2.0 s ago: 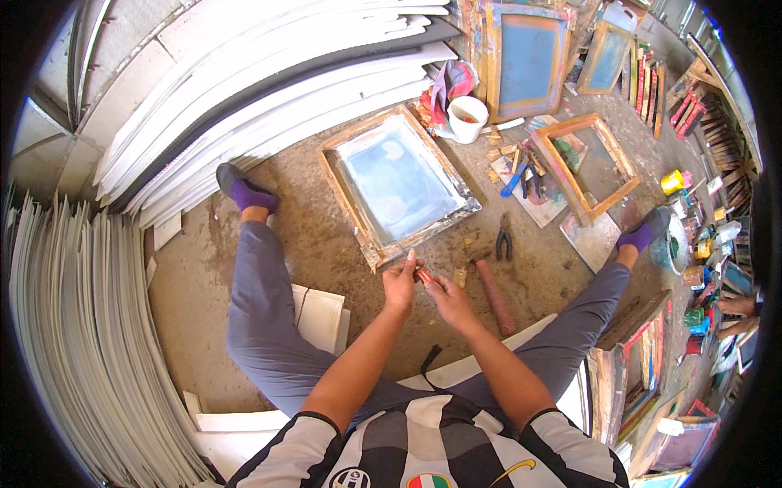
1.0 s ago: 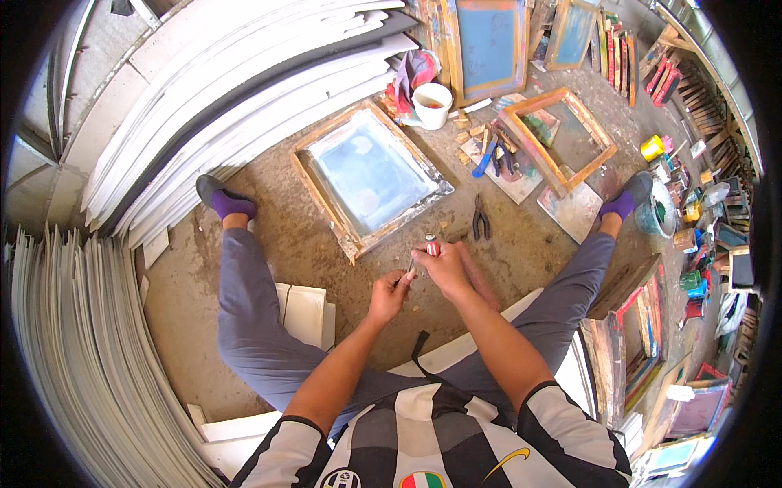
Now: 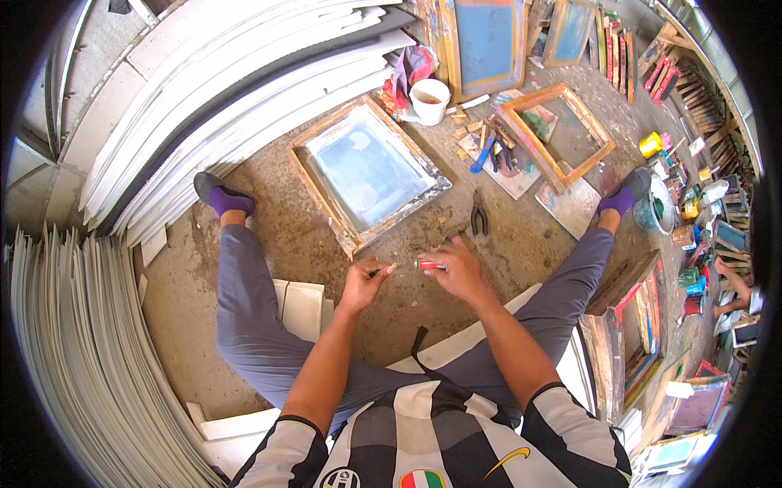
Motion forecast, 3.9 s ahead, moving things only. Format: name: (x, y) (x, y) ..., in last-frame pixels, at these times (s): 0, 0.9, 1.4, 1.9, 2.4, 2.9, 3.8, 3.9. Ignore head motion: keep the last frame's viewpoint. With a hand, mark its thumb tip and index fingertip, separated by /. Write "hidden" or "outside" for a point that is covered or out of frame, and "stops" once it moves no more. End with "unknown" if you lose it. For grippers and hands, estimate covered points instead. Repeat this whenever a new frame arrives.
wooden screen-printing frame with pale blue mesh: (368, 174) (370, 170) (364, 170) (370, 158) (365, 159) (366, 165) (369, 155) (368, 154)
screwdriver with red and white handle: (428, 265) (426, 271) (431, 265) (435, 264) (378, 248) (371, 241) (379, 248) (379, 247)
left hand: (392, 268)/(390, 266) (370, 246)/(365, 248) (349, 227)/(350, 243) (336, 200)/(350, 210) (309, 200)/(336, 207) (322, 207)/(350, 214) (341, 201)/(356, 217) (342, 200)/(356, 216)
right hand: (428, 271)/(424, 256) (422, 276)/(419, 267) (432, 272)/(431, 268) (433, 274)/(435, 262) (394, 266)/(384, 244) (392, 258)/(367, 242) (381, 262)/(375, 240) (381, 260)/(375, 239)

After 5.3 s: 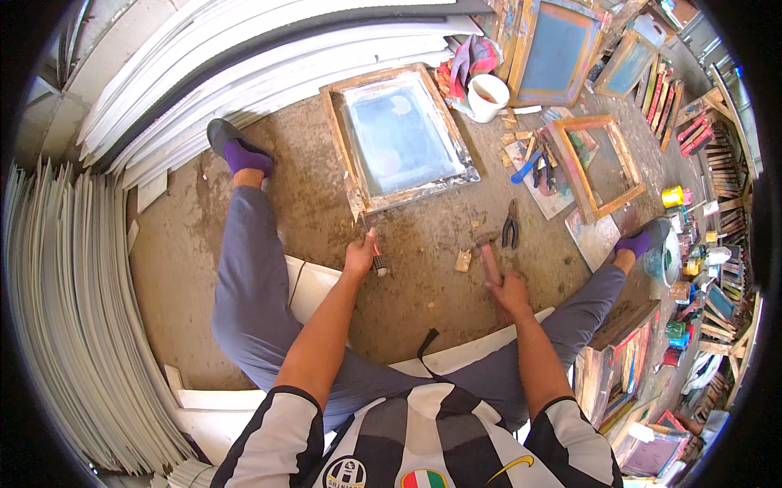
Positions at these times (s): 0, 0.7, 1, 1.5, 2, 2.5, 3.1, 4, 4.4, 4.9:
hammer with reddish wrapped handle: (494, 273) (435, 318) (427, 267) (430, 304) (425, 295) (422, 275) (427, 287) (433, 281) (423, 286) (451, 290)
left hand: (374, 230)/(377, 252) (377, 232)/(382, 248) (379, 230)/(383, 248) (378, 229)/(382, 248) (381, 228)/(384, 247) (378, 228)/(382, 247) (379, 230)/(382, 249) (378, 227)/(382, 246) (379, 227)/(381, 248) (375, 227)/(368, 238)
right hand: (490, 288)/(507, 273) (450, 319)/(438, 310) (445, 277)/(446, 269) (447, 302)/(448, 291) (444, 299)/(430, 284) (442, 284)/(436, 270) (440, 297)/(438, 283) (449, 285)/(455, 275) (437, 291)/(431, 273) (451, 298)/(455, 277)

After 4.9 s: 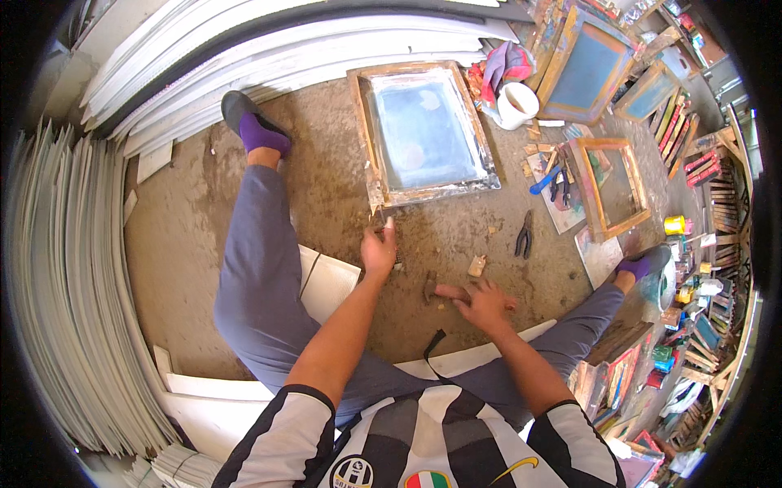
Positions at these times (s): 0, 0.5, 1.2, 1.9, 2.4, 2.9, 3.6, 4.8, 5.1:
wooden screen-printing frame with pale blue mesh: (422, 132) (422, 132) (445, 167) (421, 168) (412, 167) (413, 166) (411, 166) (414, 163) (418, 162)
screwdriver with red and white handle: (386, 235) (401, 243) (452, 280) (463, 275) (464, 269) (467, 271) (470, 267) (481, 265) (496, 256)
left hand: (389, 222)/(379, 233) (357, 206)/(362, 217) (423, 184)/(409, 163) (402, 187)/(382, 176) (397, 189)/(375, 179) (399, 187)/(379, 180) (399, 188)/(379, 181) (410, 238)/(401, 214) (423, 239)/(413, 215)
right hand: (458, 301)/(464, 281) (393, 245)/(401, 244) (451, 284)/(460, 283) (461, 279)/(470, 273) (463, 276)/(471, 267) (465, 273)/(473, 271) (468, 272)/(476, 270) (481, 268)/(484, 260) (496, 260)/(497, 252)

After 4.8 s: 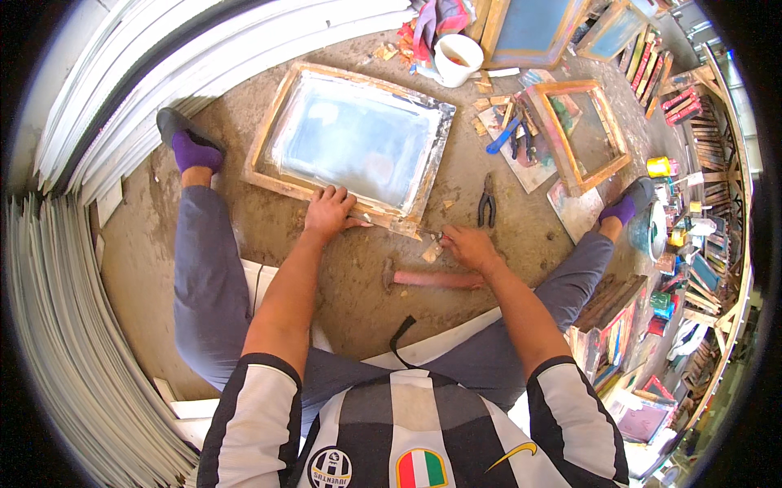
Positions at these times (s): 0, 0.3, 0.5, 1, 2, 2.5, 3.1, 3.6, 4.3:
wooden screen-printing frame with pale blue mesh: (352, 144) (355, 143) (354, 142) (338, 157) (337, 159) (336, 164) (334, 157) (328, 146) (335, 133)
screwdriver with red and white handle: (445, 239) (459, 228) (473, 219) (505, 163) (529, 200) (508, 192) (506, 146) (490, 76) hidden
left hand: (363, 224)/(349, 200) (376, 222)/(361, 199) (383, 216)/(361, 197) (407, 159)/(347, 162) (412, 153)/(353, 159) (411, 167)/(357, 169) (422, 179)/(365, 150) (455, 149)/(422, 93) (482, 102)/(463, 79)
right hand: (444, 242)/(447, 234) (460, 232)/(460, 223) (471, 224)/(472, 215) (503, 164)/(508, 162) (534, 211)/(533, 196) (519, 209)/(512, 198) (519, 180)/(517, 176) (505, 108)/(504, 93) (484, 34)/(487, 22)

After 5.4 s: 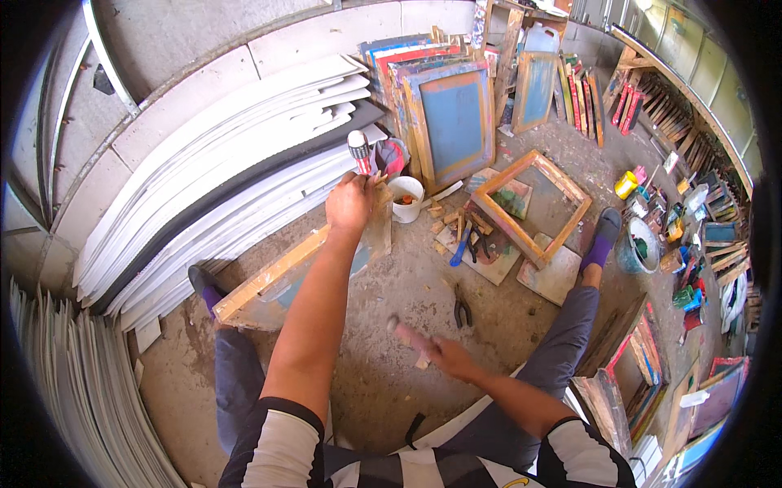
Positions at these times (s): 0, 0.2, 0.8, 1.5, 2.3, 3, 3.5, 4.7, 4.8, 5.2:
screwdriver with red and white handle: (362, 159) (368, 160) (370, 170) (372, 167) (372, 166) (372, 167) (371, 168) (360, 188) (361, 188) (370, 181)
hammer with reddish wrapped handle: (422, 343) (448, 268) (423, 161) (418, 137) (406, 138) (408, 150) (405, 152) (467, 350) stops
left hand: (375, 177)/(365, 184) (379, 181)/(369, 188) (381, 186)/(371, 190) (381, 184)/(371, 189) (382, 183)/(371, 190) (387, 187)/(375, 189) (383, 188)/(374, 186) (398, 226)/(363, 223) (397, 225)/(362, 222) (389, 219)/(355, 221)
right hand: (424, 355)/(433, 342) (438, 287)/(444, 275) (438, 189)/(442, 151) (429, 165)/(433, 123) (419, 166)/(421, 123) (420, 170)/(423, 126) (421, 176)/(422, 130) (362, 173)/(371, 159) (364, 173)/(373, 163) (377, 178)/(380, 176)

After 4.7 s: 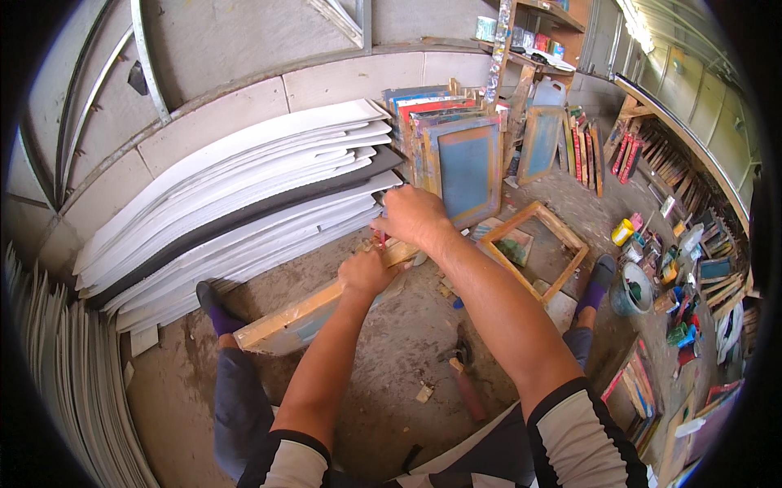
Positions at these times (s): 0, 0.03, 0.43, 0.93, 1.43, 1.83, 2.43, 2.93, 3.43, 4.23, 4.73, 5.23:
wooden screen-printing frame with pale blue mesh: (320, 307) (319, 308) (312, 304) (317, 308) (331, 305) (341, 323) (339, 332) stops
screwdriver with red and white handle: (381, 231) (381, 230) (390, 225) (413, 224) (430, 335) (426, 379) (416, 400) (420, 400) (415, 395) (419, 402) (418, 401) (415, 397)
left hand: (410, 267)/(376, 263) (409, 267)/(375, 262) (402, 260)/(369, 261) (406, 275)/(377, 271) (390, 331)/(374, 317) (397, 365)/(382, 351) (385, 365)/(378, 367) stops
right hand: (385, 217)/(393, 205) (386, 217)/(394, 208) (397, 222)/(399, 221) (417, 222)/(415, 221) (429, 344)/(431, 329) (423, 378)/(425, 381) (413, 399)/(415, 406) (415, 398)/(421, 402) (410, 392)/(416, 400) (411, 402)/(423, 402) (414, 398)/(416, 410) (411, 395)/(415, 402)

